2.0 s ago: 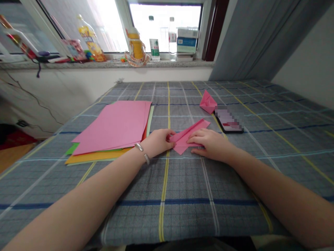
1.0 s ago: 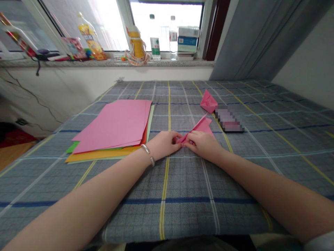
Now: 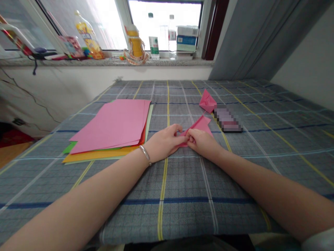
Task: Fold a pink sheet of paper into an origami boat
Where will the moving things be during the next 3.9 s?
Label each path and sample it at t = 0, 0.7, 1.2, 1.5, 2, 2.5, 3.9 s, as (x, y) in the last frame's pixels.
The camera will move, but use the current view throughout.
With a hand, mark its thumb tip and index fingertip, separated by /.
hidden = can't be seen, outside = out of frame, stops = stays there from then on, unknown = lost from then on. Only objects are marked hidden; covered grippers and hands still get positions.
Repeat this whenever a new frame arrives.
left hand: (181, 145)/(186, 140) (177, 148)/(177, 149) (178, 149)/(186, 147) (178, 148)/(184, 147) (177, 148)/(179, 147) (178, 148)/(179, 149) (183, 145)/(183, 144)
right hand: (187, 141)/(189, 142) (189, 140)/(189, 143) (187, 144)/(185, 144) (192, 146)/(187, 148) (200, 145)/(194, 148) (194, 149)/(189, 148) (203, 138)/(195, 131)

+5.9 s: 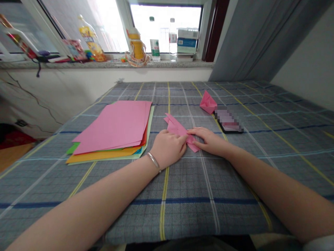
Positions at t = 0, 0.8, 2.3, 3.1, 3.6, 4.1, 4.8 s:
left hand: (186, 144)/(186, 139) (182, 139)/(179, 128) (185, 146)/(187, 148) (185, 148)/(194, 147) (185, 150)/(195, 148) (187, 151)/(197, 146) (188, 152)/(196, 146)
right hand: (193, 143)/(185, 134) (199, 144)/(194, 144) (191, 145)/(193, 143) (193, 142)/(197, 143) (198, 141)/(199, 140) (196, 142)/(196, 137) (198, 144)/(196, 138)

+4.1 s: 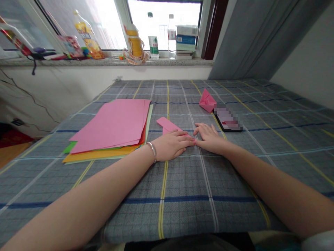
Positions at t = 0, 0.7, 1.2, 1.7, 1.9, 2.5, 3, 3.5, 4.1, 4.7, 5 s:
partly folded pink paper: (174, 130) (174, 130) (175, 130) (176, 131) (176, 131) (175, 131) (177, 134) (170, 124) (185, 140) (185, 141) (175, 132)
left hand: (186, 149)/(196, 145) (187, 150)/(195, 145) (184, 151)/(192, 145) (181, 150)/(187, 147) (180, 150)/(187, 147) (187, 143)/(190, 135) (178, 134)/(172, 121) (173, 117)/(166, 111) (185, 147)/(194, 145) (187, 145)/(191, 141) (179, 136)/(182, 132)
right hand: (194, 141)/(195, 136) (197, 143)/(195, 136) (203, 144)/(198, 138) (204, 144)/(198, 139) (205, 144)/(198, 139) (189, 143)/(195, 140) (189, 142)/(195, 142) (191, 134)/(193, 135) (198, 128)/(195, 124) (197, 132)/(192, 125) (196, 134)/(190, 126)

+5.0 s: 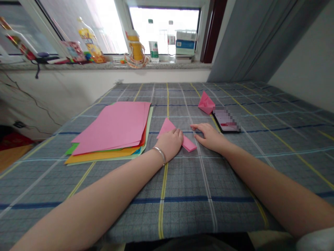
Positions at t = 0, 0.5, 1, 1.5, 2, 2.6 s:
left hand: (179, 137)/(182, 134) (181, 149)/(190, 139) (184, 144)/(189, 137) (186, 142)/(189, 134) (185, 137)/(187, 136) (181, 136)/(186, 139)
right hand: (195, 135)/(190, 127) (196, 139)/(189, 130) (199, 143)/(186, 132) (194, 145)/(185, 134) (195, 139)/(189, 133) (198, 142)/(191, 140)

